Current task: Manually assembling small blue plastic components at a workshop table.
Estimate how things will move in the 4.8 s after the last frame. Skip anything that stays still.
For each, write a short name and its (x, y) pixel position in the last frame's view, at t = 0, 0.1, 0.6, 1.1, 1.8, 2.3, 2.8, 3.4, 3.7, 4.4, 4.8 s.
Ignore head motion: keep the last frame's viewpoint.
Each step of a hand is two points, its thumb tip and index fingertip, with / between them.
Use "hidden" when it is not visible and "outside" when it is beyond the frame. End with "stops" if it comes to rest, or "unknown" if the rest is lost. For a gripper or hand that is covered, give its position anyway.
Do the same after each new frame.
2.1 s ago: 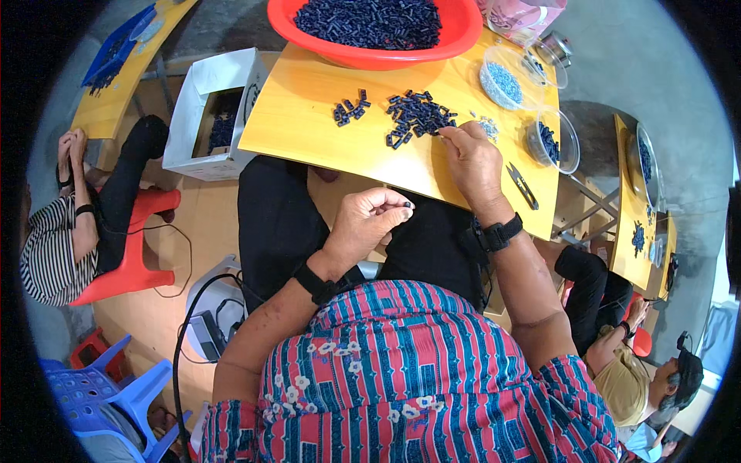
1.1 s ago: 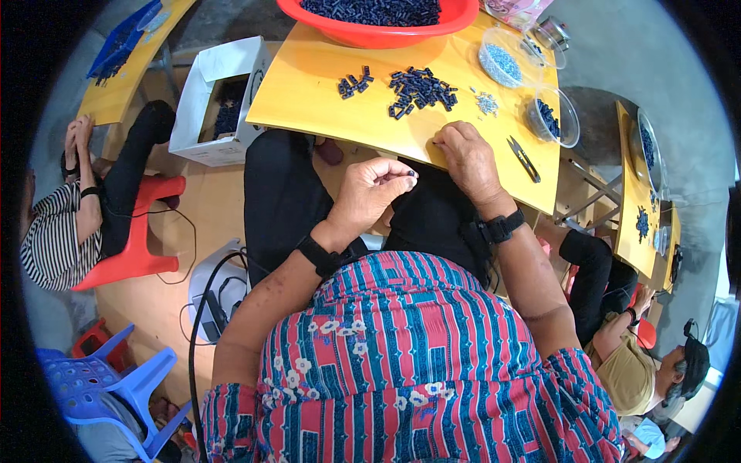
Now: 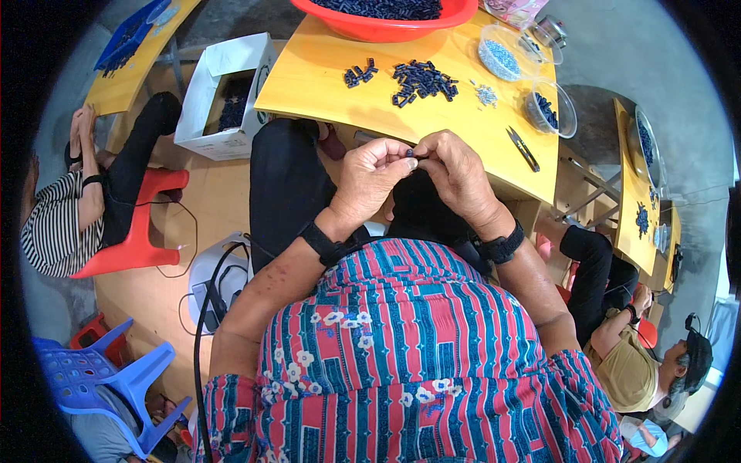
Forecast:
small dark blue plastic tube: (410, 154) (409, 151) (408, 150) (414, 156) (419, 159) (416, 161) (413, 161) (426, 154) (431, 154) (441, 154) hidden
small dark blue plastic sleeve: (420, 157) (421, 157) (423, 154) (426, 152) (423, 154) hidden hidden (435, 152) hidden hidden hidden
left hand: (411, 163)/(414, 155) (411, 163)/(413, 156) (406, 160)/(407, 152) (415, 165)/(414, 158) (415, 171)/(416, 163) (417, 172)/(416, 168) (413, 174)/(412, 170) (428, 160)/(426, 155) (436, 154)/(435, 148) (439, 161)/(434, 155) (437, 154)/(434, 144)
right hand: (421, 165)/(422, 153) (421, 164)/(423, 151) (423, 155)/(417, 151) (433, 149)/(428, 148) (429, 155)/(424, 152) (426, 161)/(425, 151) (424, 167)/(417, 155) (440, 160)/(438, 146) (445, 153)/(448, 146) (469, 103)/(455, 106) (403, 155)/(391, 113)

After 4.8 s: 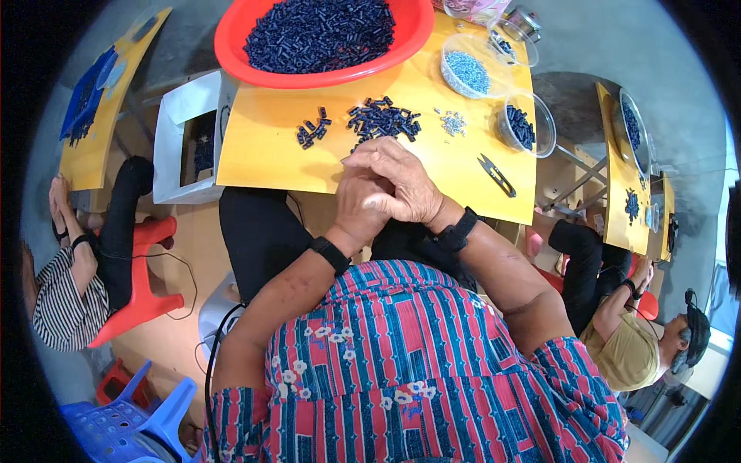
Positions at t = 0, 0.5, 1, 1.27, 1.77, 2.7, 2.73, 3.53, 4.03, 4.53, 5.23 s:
small dark blue plastic tube: hidden hidden hidden hidden (355, 150) (352, 152) (352, 153) (381, 165) (389, 171) (392, 173) (395, 178)
left hand: (402, 189)/(399, 178) (400, 205)/(395, 182) (397, 199)/(393, 180) (401, 187)/(396, 176) (398, 187)/(400, 187) (357, 163)/(349, 149) (358, 162)/(351, 149) (373, 171)/(370, 166) (383, 174)/(382, 168) (386, 178)/(389, 164) (388, 185)/(390, 179)
right hand: (363, 210)/(351, 161) (355, 238)/(341, 173) (352, 228)/(341, 168) (381, 171)/(370, 141) (402, 196)/(398, 173) (509, 130)/(513, 118) (502, 135)/(504, 123) (397, 173)/(393, 161) (396, 175)/(393, 168) (398, 176)/(395, 172) (401, 180)/(394, 173)

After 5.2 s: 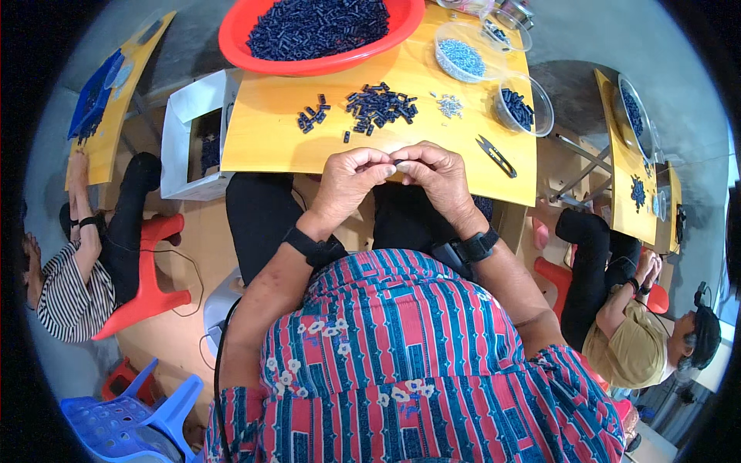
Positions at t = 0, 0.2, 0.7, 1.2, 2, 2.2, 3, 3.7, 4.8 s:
small dark blue plastic tube: (395, 162) (400, 164) (404, 159) (403, 159) (403, 154) (403, 153) (402, 149) (394, 147) (393, 149)
left hand: (388, 171)/(391, 164) (395, 173)/(397, 168) (398, 166)/(397, 163) (397, 168)/(394, 162) (399, 162)/(396, 156) (398, 160)/(395, 155) (400, 156)/(397, 154) (393, 148)/(392, 150) (391, 152)/(394, 151)
right hand: (402, 164)/(394, 158) (406, 166)/(400, 161) (439, 143)/(438, 139) (452, 132)/(451, 129) (448, 132)/(449, 130) (440, 137)/(439, 130) (414, 149)/(412, 142) (405, 147)/(404, 143) (403, 152)/(398, 148)

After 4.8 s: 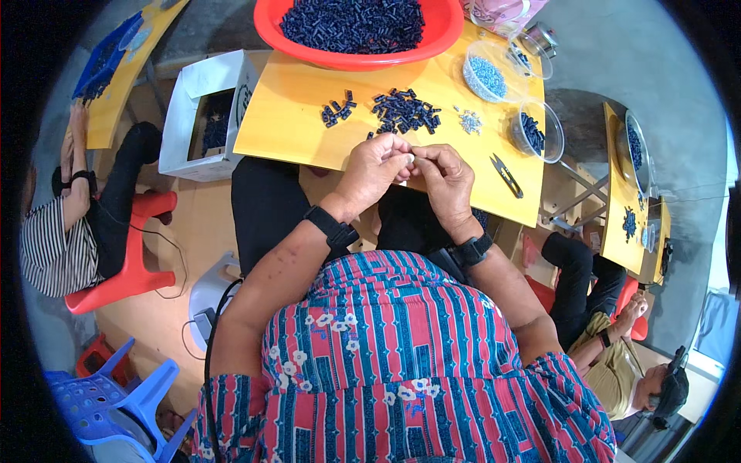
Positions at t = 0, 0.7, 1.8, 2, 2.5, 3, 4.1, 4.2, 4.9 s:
small dark blue plastic sleeve: hidden hidden hidden (421, 154) (439, 169) (434, 170) (449, 171) stops
right hand: (419, 157)/(414, 153) (449, 116)/(440, 104) (444, 151)/(441, 140) (422, 163)/(421, 151) (436, 173)/(438, 165) (432, 177)/(434, 170) (443, 176)/(443, 172) stops

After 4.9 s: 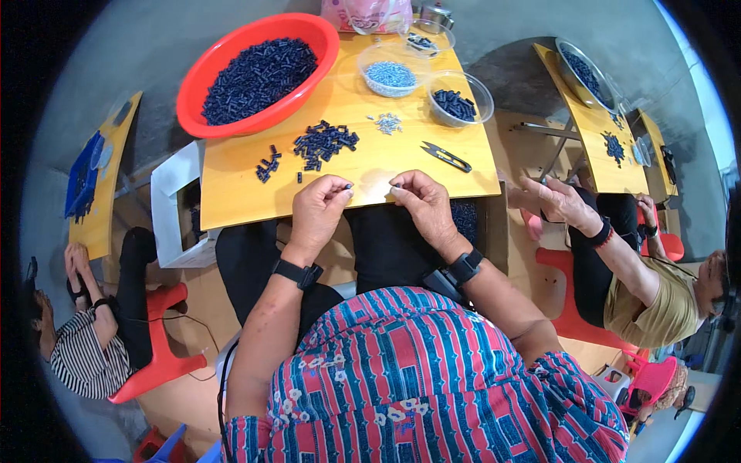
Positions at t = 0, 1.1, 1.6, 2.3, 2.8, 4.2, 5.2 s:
black thread snips: (447, 156) (446, 166) (541, 194) hidden hidden hidden hidden
small dark blue plastic tube: (348, 186) (347, 188) (344, 186) (343, 185) (351, 204) hidden (351, 241)
small dark blue plastic sleeve: (396, 185) hidden hidden hidden (411, 188) hidden hidden
left hand: (347, 192)/(347, 189) (347, 193)/(346, 188) (343, 193)/(343, 187) (342, 191)/(341, 186) (349, 213)/(352, 205) (327, 221)/(331, 222) (352, 247)/(356, 243)
right hand: (393, 192)/(391, 188) (451, 183)/(453, 177) (546, 205)/(550, 200) (572, 228)/(576, 224) (410, 197)/(406, 191) (369, 213)/(360, 210) (378, 147)/(378, 142)

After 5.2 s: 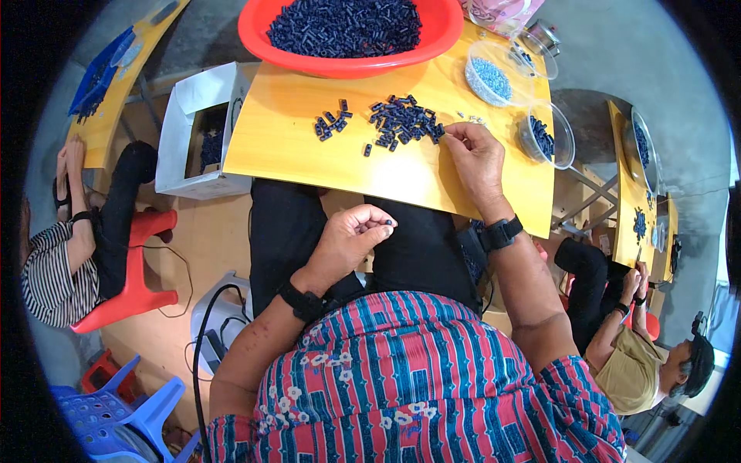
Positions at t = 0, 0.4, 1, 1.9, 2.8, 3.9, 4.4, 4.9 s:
small dark blue plastic tube: (389, 222) (391, 226) (390, 220) (382, 188) (380, 191) (395, 201) stops
small dark blue plastic sleeve: (438, 135) (422, 138) (416, 138) (396, 194) (392, 193) (400, 192) (401, 193) hidden
left hand: (388, 228)/(393, 226) (391, 232)/(395, 229) (389, 230)/(393, 226) (381, 195)/(387, 188) (383, 201)/(386, 190) (393, 212)/(395, 203) stops
right hand: (446, 137)/(448, 131) (429, 146)/(430, 141) (427, 142)/(423, 137) (405, 198)/(405, 191) (397, 198)/(390, 193) (406, 195)/(399, 190) (405, 196)/(400, 187) (401, 205)/(399, 194)

